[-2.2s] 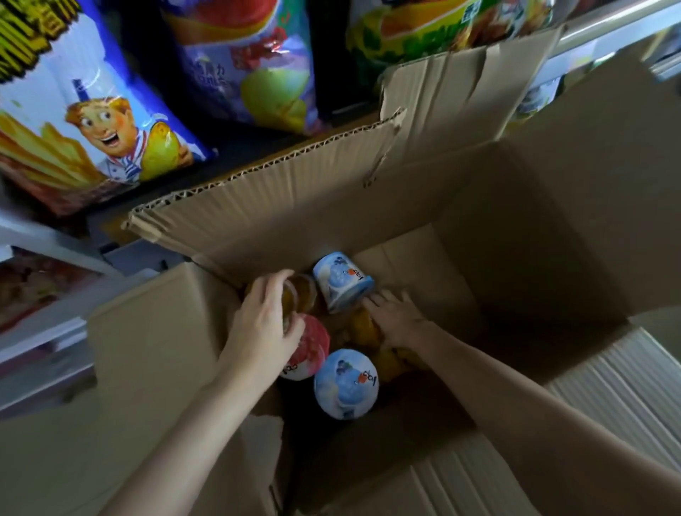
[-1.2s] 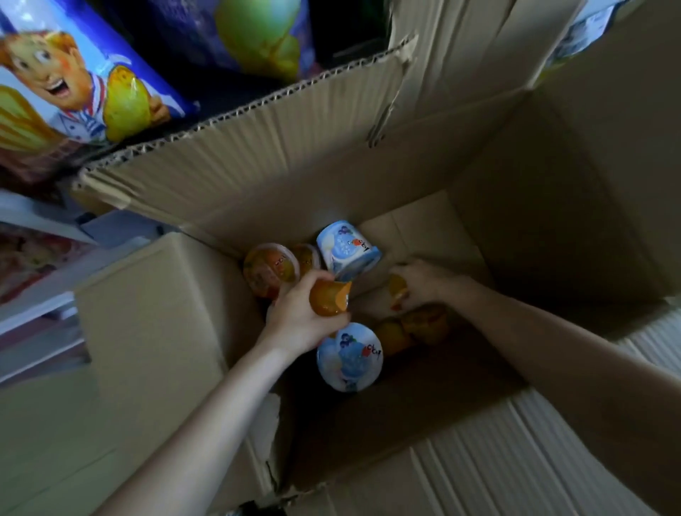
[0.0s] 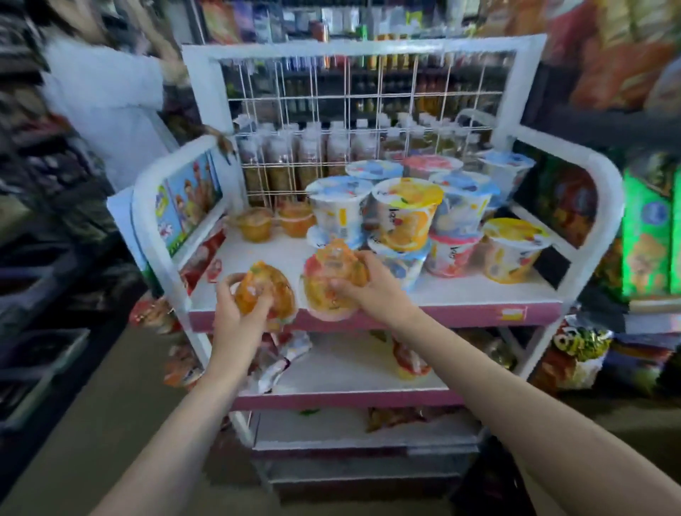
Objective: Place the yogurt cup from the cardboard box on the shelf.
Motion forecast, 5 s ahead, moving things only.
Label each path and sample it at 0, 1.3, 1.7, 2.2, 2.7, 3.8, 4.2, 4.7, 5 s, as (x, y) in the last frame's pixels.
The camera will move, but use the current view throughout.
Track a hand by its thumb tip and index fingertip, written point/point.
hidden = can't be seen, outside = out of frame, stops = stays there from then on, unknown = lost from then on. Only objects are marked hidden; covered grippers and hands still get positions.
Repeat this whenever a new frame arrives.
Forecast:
orange jelly cup: (265, 295) (240, 248) stops
orange jelly cup: (333, 279) (281, 234) stops
blue yogurt cup: (602, 495) (602, 495) (602, 495) (602, 495) (602, 495) (585, 503) (559, 485) (558, 482) (620, 482)
left hand: (270, 285)/(255, 272) (251, 252)/(233, 233) (286, 281)/(291, 261) (550, 419)/(560, 411) (631, 489)/(626, 474) outside/(649, 469) (616, 497)/(615, 460) (613, 494)/(616, 456) outside/(648, 429)
right hand: (326, 285)/(343, 264) (284, 250)/(277, 220) (343, 290)/(317, 263) outside (651, 515)/(628, 477) outside outside outside outside

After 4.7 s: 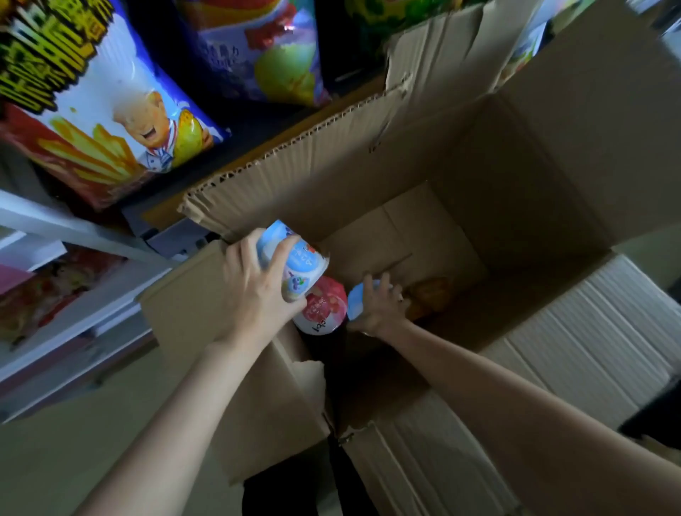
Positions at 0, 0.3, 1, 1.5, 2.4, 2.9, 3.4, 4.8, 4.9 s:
blue yogurt cup: (292, 261) (312, 255) hidden hidden hidden hidden hidden hidden hidden
blue yogurt cup: (364, 302) (391, 200) hidden hidden hidden hidden hidden hidden hidden
red yogurt cup: (321, 305) (321, 305) hidden hidden hidden hidden hidden (335, 293) (344, 279)
left hand: (292, 289)/(290, 238) (291, 284)/(255, 214) unknown
right hand: (348, 326)/(368, 274) (359, 248)/(390, 150) unknown

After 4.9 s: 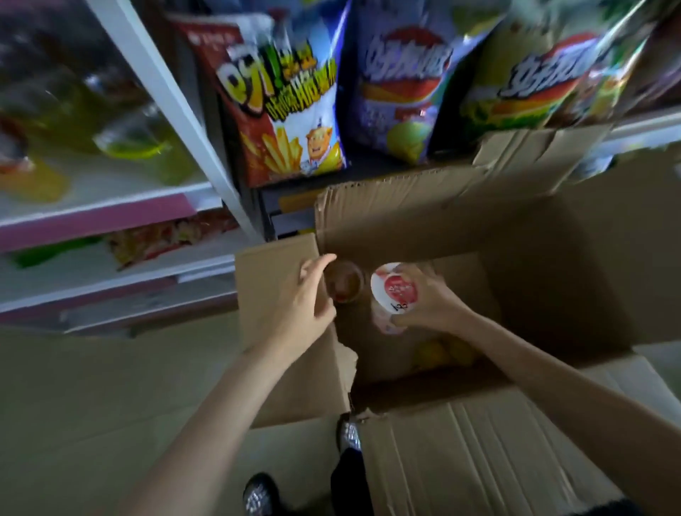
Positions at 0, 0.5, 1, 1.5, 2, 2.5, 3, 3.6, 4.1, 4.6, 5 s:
orange jelly cup: (460, 350) (460, 350) (460, 350) (460, 350) (460, 350) (449, 318) (415, 302) (413, 285) hidden hidden hidden
orange jelly cup: (430, 355) (430, 355) (430, 355) (430, 355) (430, 355) (430, 355) (430, 355) (446, 281) hidden hidden hidden

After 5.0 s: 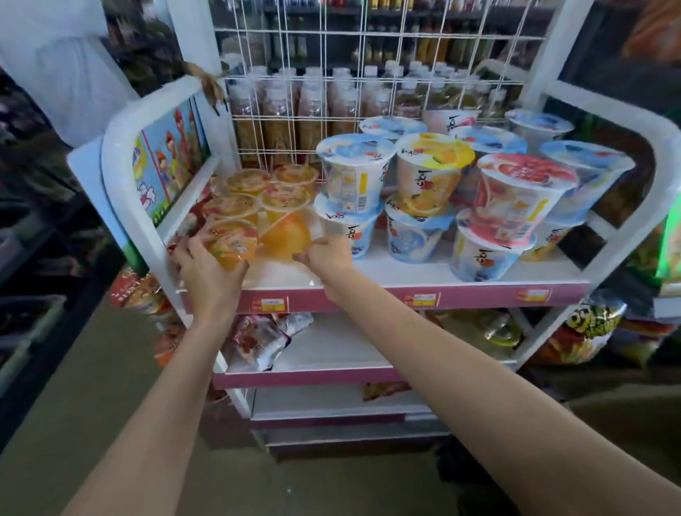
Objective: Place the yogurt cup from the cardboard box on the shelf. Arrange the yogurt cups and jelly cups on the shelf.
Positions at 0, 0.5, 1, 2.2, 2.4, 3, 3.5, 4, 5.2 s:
orange jelly cup: (285, 234) (301, 241) (292, 236) hidden hidden hidden hidden (294, 241) (294, 241)
orange jelly cup: hidden hidden hidden (585, 446) (585, 454) (645, 433) (596, 448) (650, 424) (231, 177)
orange jelly cup: (591, 453) (591, 453) (591, 453) (591, 453) (591, 453) (591, 453) (584, 472) outside (265, 139)
left hand: (246, 256)/(208, 236) (284, 272)/(307, 238) (293, 258)/(296, 225) (607, 454)/(603, 438) (601, 456)/(604, 434) (663, 459)/(633, 413) (619, 460)/(574, 426) outside/(619, 371) (256, 182)/(229, 149)
right hand: (297, 257)/(298, 254) (322, 264)/(322, 238) (312, 262)/(301, 228) (583, 467)/(573, 439) (580, 469)/(579, 444) (610, 477)/(595, 444) (577, 488)/(580, 453) outside (268, 157)/(259, 125)

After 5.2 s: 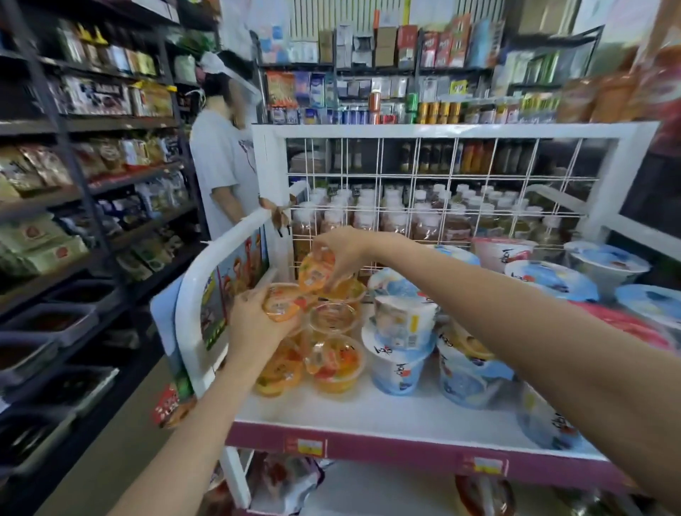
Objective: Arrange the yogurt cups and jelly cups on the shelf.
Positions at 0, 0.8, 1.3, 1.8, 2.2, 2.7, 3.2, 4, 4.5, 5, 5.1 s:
orange jelly cup: (283, 304) (292, 277) (292, 278) (292, 278) (292, 278) (292, 278) (292, 278) (292, 278) (292, 278) hidden hidden
orange jelly cup: (318, 270) (341, 278) stops
yellow yogurt cup: (489, 311) (489, 311) (489, 311) (489, 311) (489, 311) (489, 311) (475, 312) (439, 317) (317, 310) (297, 296) (297, 296)
blue yogurt cup: (404, 310) (404, 310) (404, 310) (405, 305) (399, 298) (380, 278) (380, 269) stops
blue yogurt cup: (397, 363) (397, 363) (397, 363) (397, 364) (386, 351) (371, 325) (373, 328) (360, 320) stops
blue yogurt cup: (471, 375) (471, 375) (471, 375) (471, 375) (471, 375) (471, 375) (471, 375) (471, 375) (471, 375) (462, 364) (461, 367)
left hand: (305, 311)/(285, 277) (312, 290)/(309, 266) (336, 289)/(335, 257) (401, 348)/(384, 267) (358, 378)/(361, 333) (343, 376)/(340, 323) (373, 335)/(373, 284) (367, 318)/(358, 284) (323, 340)/(298, 277) (350, 322)/(342, 278) (359, 328)/(359, 282)
right hand: (320, 287)/(314, 255) (342, 282)/(354, 266) (364, 259)/(370, 251) (422, 370)/(427, 307) (380, 350)/(423, 320) (374, 335)/(404, 303) (444, 303)/(476, 269) (410, 312)/(433, 253) (314, 333)/(325, 297) (443, 390)/(434, 319) (458, 391)/(434, 316)

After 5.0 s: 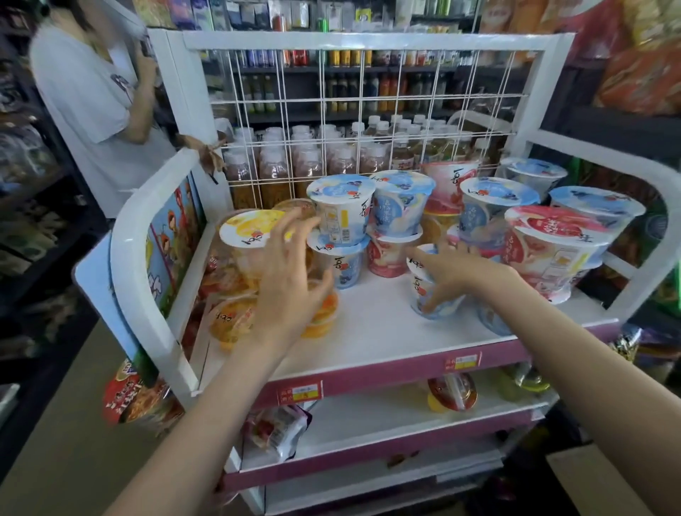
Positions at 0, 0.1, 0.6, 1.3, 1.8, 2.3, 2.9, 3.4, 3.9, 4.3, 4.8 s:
blue yogurt cup: (498, 317) (498, 317) (498, 317) (498, 317) (498, 317) (524, 312) (546, 308) (471, 303) (495, 316) stops
red yogurt cup: (553, 250) (553, 250) (553, 250) (553, 250) (553, 250) (553, 250) (594, 247) (572, 249) (469, 270) (298, 284) (315, 280)
blue yogurt cup: (434, 283) (435, 285) (386, 295) (385, 292) (371, 299) (375, 294) stops
blue yogurt cup: (400, 201) (400, 201) (400, 201) (430, 183) (389, 240) stops
left hand: (330, 261)/(315, 213) (338, 267)/(331, 218) (333, 266)/(321, 221) (382, 296)/(340, 227) (352, 278)/(326, 216) (399, 283)/(388, 240) (558, 315)/(507, 244) (486, 319)/(429, 262) (466, 324)/(391, 246) (321, 311)/(244, 256) (385, 301)/(348, 261)
right hand: (422, 310)/(401, 247) (436, 307)/(402, 244) (377, 269)/(380, 211) (403, 194)/(470, 132) (370, 279)/(409, 226) (462, 246)/(503, 189) (561, 255)/(580, 191) (540, 268)/(556, 191) (454, 309)/(457, 200) (347, 285)/(340, 240) (475, 237)/(485, 207)

